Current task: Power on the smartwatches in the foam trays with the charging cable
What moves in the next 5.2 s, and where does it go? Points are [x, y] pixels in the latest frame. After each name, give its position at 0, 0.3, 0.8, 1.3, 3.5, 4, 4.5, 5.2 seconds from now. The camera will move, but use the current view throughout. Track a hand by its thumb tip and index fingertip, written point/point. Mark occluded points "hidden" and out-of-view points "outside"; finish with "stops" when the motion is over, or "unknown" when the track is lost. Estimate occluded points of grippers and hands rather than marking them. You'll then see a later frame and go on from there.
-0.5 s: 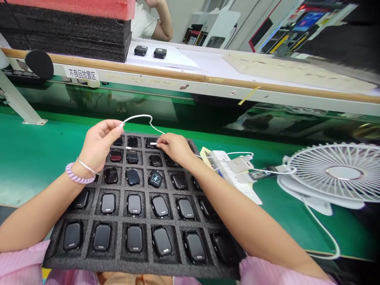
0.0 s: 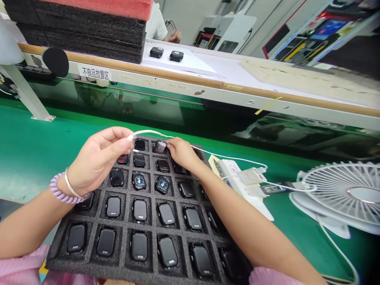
white charging cable: [175, 139] [183, 164] [159, 154] [165, 165] [179, 199] [174, 203] [172, 190] [171, 178]
white charging cable: [166, 142] [165, 142] [165, 143] [163, 144] hidden hidden [224, 211] [229, 213]
left hand: [137, 141]/[131, 142] [121, 165]/[120, 172] [93, 179]/[94, 180] [89, 197]/[89, 201] [93, 191]/[94, 195] [92, 192]/[93, 195] [111, 209]/[108, 211] [112, 212]/[110, 210]

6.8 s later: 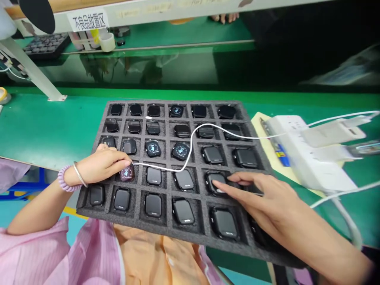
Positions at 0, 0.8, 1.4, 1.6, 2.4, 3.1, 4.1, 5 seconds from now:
white charging cable: [192, 139] [192, 135] [192, 137] [190, 137] [190, 134] [189, 123] [190, 115] [192, 111]
white charging cable: [218, 184] [225, 173] [224, 194] [217, 190] [191, 192] [186, 184] [191, 161] [227, 142]
left hand: [129, 163]/[127, 168] [131, 166]/[126, 168] [131, 167]/[127, 168] [131, 167]/[127, 168] [156, 183]/[151, 183] [156, 161]/[157, 167] [155, 154]/[155, 160] [153, 153]/[151, 154]
right hand: [241, 196]/[215, 185] [237, 177]/[224, 178] [240, 198]/[226, 192] [233, 197]/[219, 192] [209, 191]/[191, 189] [206, 183]/[193, 185] [195, 161]/[192, 170] [236, 150]/[227, 150]

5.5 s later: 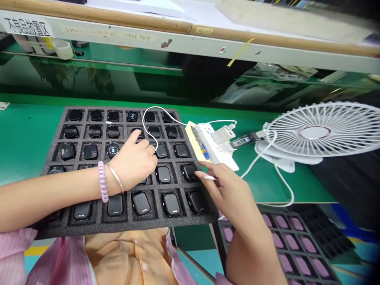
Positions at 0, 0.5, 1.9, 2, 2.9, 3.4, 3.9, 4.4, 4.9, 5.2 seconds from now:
white charging cable: [207, 177] [213, 177] [215, 202] [206, 193] [204, 190] [204, 189] [204, 192] [182, 203] [179, 195] [177, 195]
left hand: [145, 157]/[142, 163] [132, 159]/[126, 166] [169, 175]/[165, 175] [169, 176]/[165, 175] [171, 176]/[168, 174] [172, 175]/[168, 174] [170, 176]/[167, 174] [168, 177]/[166, 174] [171, 175]/[167, 173] [171, 173]/[168, 172]
right hand: [199, 171]/[196, 165] [210, 169]/[204, 158] [221, 202]/[212, 204] [219, 197]/[208, 197] [210, 191]/[205, 194] [210, 190]/[206, 194] [211, 194]/[207, 196] [196, 202]/[186, 204] [190, 196]/[181, 201] [186, 196]/[179, 199]

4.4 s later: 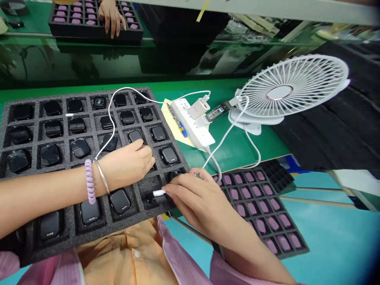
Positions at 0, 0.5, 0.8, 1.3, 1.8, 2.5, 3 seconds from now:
white charging cable: [159, 192] [157, 183] [156, 183] [157, 184] [154, 183] [123, 213] [126, 193]
left hand: [146, 167]/[144, 164] [147, 164]/[143, 163] [147, 162]/[145, 161] [168, 148]/[164, 153] [172, 156]/[166, 159] [173, 157]/[168, 159] [168, 158]/[166, 160]
right hand: [173, 188]/[164, 192] [168, 183]/[161, 188] [164, 183]/[158, 187] [165, 184]/[158, 186] [161, 181]/[157, 186] [140, 202]/[130, 209] [134, 192]/[129, 193]

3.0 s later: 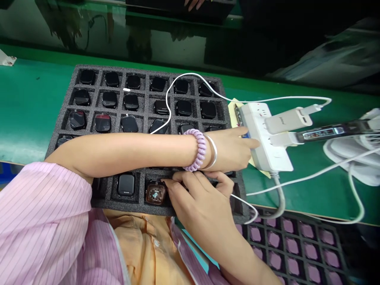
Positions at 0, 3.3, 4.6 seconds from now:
white charging cable: [164, 181] hidden [226, 123]
left hand: [220, 164]/[215, 165] [216, 174]/[214, 169] [216, 175]/[214, 170]

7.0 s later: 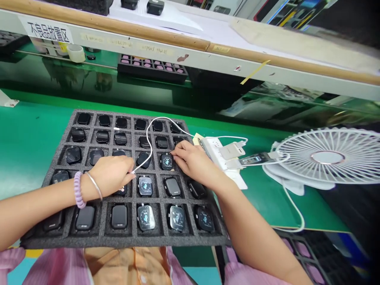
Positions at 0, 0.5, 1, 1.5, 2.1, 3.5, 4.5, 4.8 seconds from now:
white charging cable: [152, 120] [150, 147] [149, 147] [141, 149] [146, 138] [137, 145] [142, 138] [144, 136]
white charging cable: [172, 153] [171, 154] [173, 148] [175, 140] [177, 138] [156, 124] [157, 122] [157, 121]
gray foam tray of smartwatches: [132, 174] [132, 174] [136, 166] [142, 154] stops
left hand: [131, 173]/[128, 174] [56, 173]/[54, 176] [65, 175]/[64, 178] [74, 181]/[70, 186] [74, 175]/[73, 167] [81, 171]/[85, 178] [102, 179]/[105, 174] [104, 178]/[107, 183]
right hand: [174, 156]/[168, 157] [172, 157]/[169, 158] [174, 148]/[170, 151] [177, 142]/[174, 145] [177, 139]/[173, 142] [157, 125]/[155, 128] stops

